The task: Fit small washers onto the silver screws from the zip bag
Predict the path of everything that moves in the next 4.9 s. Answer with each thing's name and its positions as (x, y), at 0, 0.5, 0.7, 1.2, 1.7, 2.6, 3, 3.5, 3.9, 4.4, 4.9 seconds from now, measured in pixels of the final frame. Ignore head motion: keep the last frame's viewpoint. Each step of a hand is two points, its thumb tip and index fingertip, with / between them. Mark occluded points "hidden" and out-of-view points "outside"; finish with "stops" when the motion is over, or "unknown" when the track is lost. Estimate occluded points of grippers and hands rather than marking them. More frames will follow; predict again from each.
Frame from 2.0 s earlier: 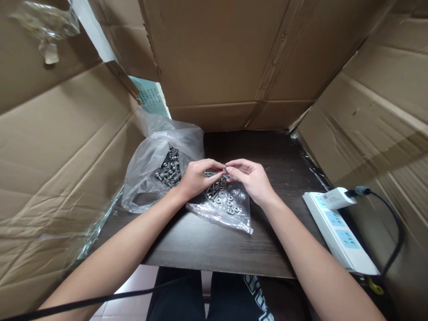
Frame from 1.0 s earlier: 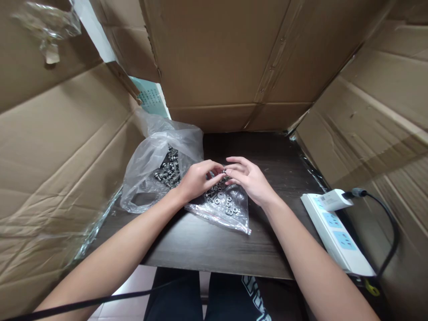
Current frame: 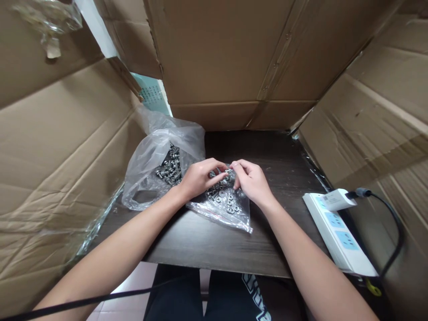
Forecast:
right hand: (230, 162)/(229, 169) (224, 170)/(226, 162) (229, 163)/(228, 166) (225, 168)/(224, 167) (230, 165)/(228, 167) (228, 173)/(233, 146) (227, 168)/(228, 158) (224, 171)/(223, 162) (228, 162)/(225, 167) (223, 172)/(224, 161) (229, 163)/(227, 166)

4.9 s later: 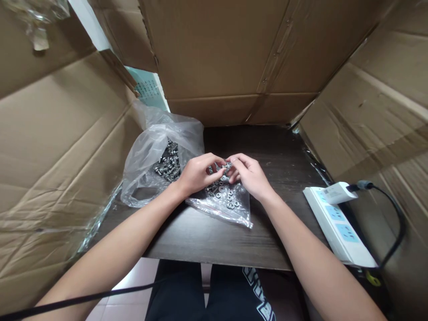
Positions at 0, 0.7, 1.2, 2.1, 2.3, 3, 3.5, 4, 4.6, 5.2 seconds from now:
right hand: (228, 158)/(227, 161) (227, 159)/(229, 160) (222, 166)/(225, 159) (223, 166)/(224, 160) (226, 162)/(226, 162) (230, 159)/(229, 163) (226, 165)/(226, 157) (225, 162)/(226, 159) (225, 166)/(226, 156) (229, 158)/(229, 160)

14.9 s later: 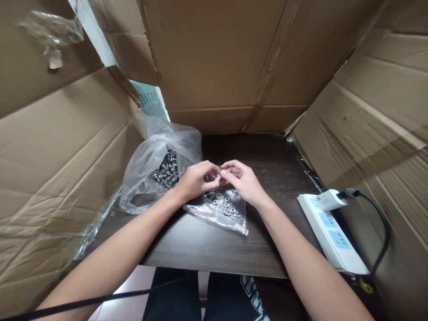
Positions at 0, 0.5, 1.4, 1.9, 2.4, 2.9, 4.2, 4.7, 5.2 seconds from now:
right hand: (219, 172)/(222, 170) (221, 170)/(220, 169) (227, 164)/(226, 168) (221, 172)/(221, 164) (221, 171)/(222, 170) (223, 169)/(223, 167) (221, 175)/(223, 168) (226, 166)/(223, 169) (221, 175)/(222, 161)

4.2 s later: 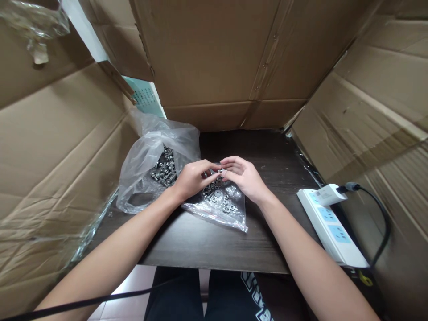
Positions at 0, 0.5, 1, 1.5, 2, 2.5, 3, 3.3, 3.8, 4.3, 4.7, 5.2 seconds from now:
right hand: (220, 172)/(221, 165) (224, 163)/(222, 166) (220, 172)/(221, 158) (224, 163)/(223, 166) (219, 171)/(220, 164) (218, 173)/(220, 165) (218, 170)/(222, 166) (219, 170)/(222, 159) (222, 163)/(223, 166) (218, 171)/(221, 160) (220, 170)/(220, 165) (221, 167)/(222, 166)

